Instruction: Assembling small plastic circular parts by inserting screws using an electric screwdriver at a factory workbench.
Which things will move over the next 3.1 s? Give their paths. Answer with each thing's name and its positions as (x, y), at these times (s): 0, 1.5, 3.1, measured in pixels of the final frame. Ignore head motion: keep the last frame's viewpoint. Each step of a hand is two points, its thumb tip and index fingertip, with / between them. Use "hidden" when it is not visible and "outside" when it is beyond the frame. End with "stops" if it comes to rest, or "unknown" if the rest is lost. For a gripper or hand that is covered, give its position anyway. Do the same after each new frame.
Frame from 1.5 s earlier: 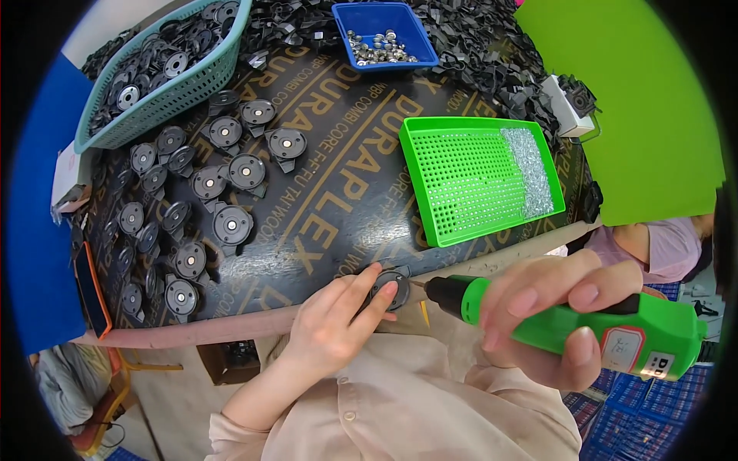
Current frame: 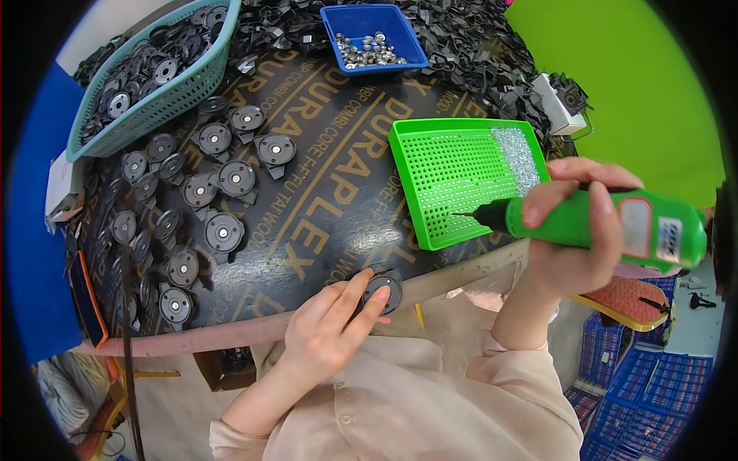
green electric screwdriver: (588, 221) (596, 223) (546, 367)
right hand: (604, 197)/(600, 170) (606, 198)/(601, 168) (522, 399)/(552, 355)

